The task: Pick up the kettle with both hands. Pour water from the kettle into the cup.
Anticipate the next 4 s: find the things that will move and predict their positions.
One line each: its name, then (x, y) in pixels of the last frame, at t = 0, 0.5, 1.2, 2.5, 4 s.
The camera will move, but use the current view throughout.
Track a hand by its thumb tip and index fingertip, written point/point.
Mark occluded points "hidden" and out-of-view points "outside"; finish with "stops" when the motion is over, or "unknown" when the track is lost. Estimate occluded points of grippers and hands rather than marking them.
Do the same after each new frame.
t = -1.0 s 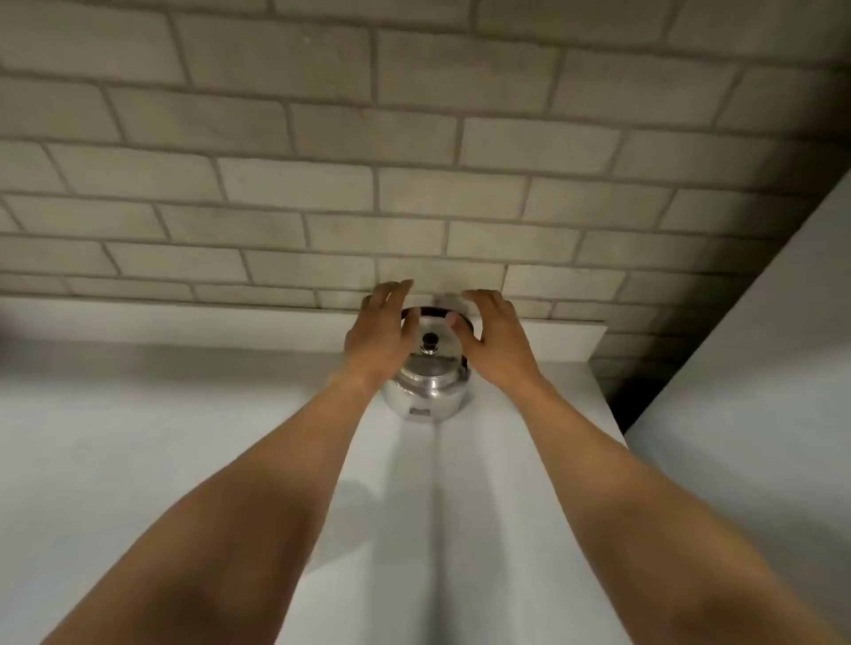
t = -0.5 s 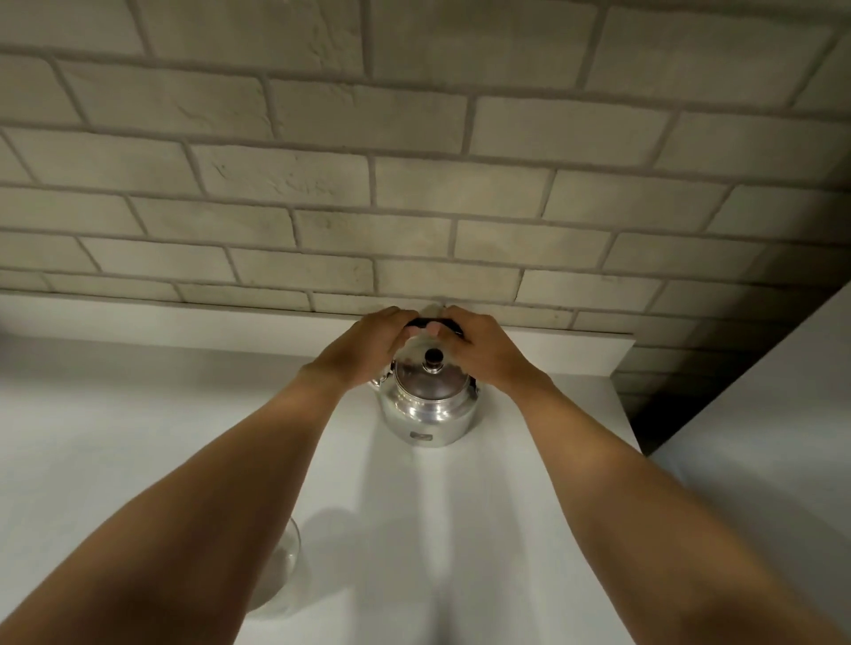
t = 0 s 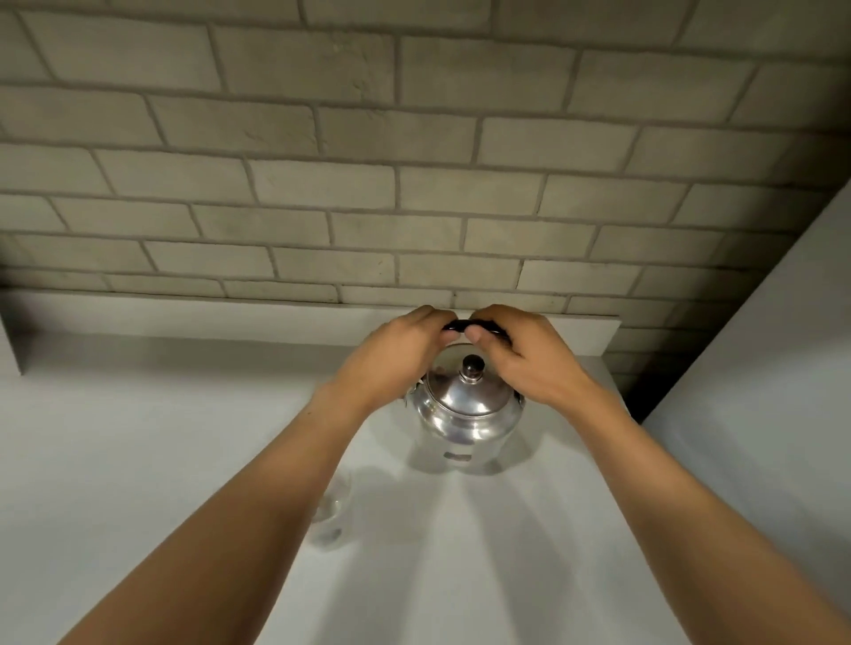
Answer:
silver kettle with black handle: (465, 404) (484, 521) (471, 539) (450, 485) (457, 476)
left hand: (452, 331)/(451, 324) (471, 518)/(472, 469) (471, 562)/(447, 485) (438, 487)/(408, 429) (430, 481)/(395, 425)
right hand: (469, 327)/(463, 329) (475, 426)/(473, 419) (444, 438)/(448, 427) (317, 415)/(346, 391) (295, 419)/(343, 393)

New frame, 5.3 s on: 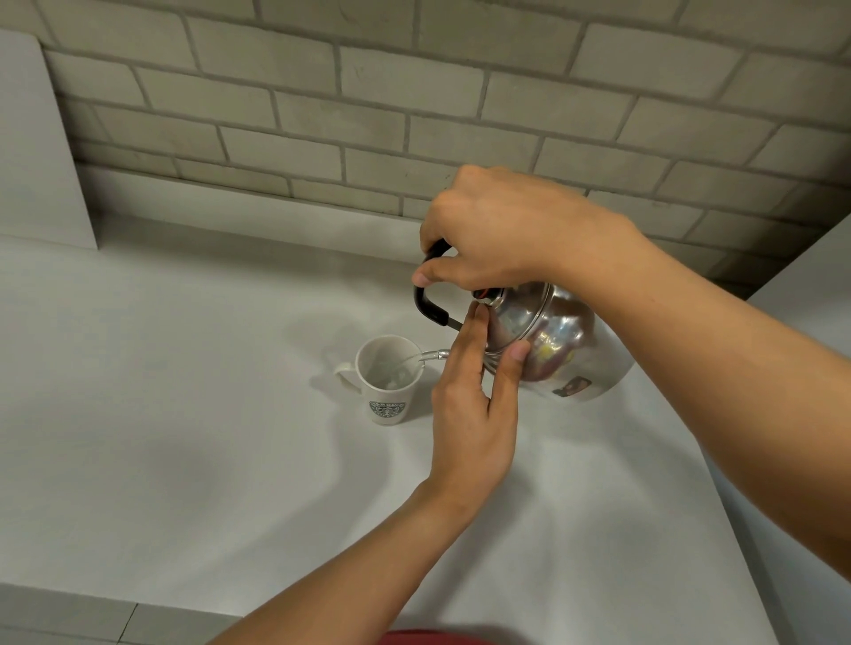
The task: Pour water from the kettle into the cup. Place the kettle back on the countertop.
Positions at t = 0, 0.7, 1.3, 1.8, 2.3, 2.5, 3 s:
silver kettle with black handle: (549, 334) (539, 348) (533, 370) (543, 374) (513, 293) (504, 285) (494, 280)
left hand: (516, 338)/(478, 300) (508, 355)/(480, 311) (507, 364)/(499, 356) (515, 304)/(528, 279) (486, 233)/(493, 215) (477, 234)/(482, 216) (476, 232)/(481, 224)
right hand: (407, 273)/(440, 260) (411, 276)/(438, 267) (524, 282)/(527, 277) (555, 303)/(554, 293) (567, 249)/(554, 236) (551, 244)/(541, 240) (537, 249)/(527, 238)

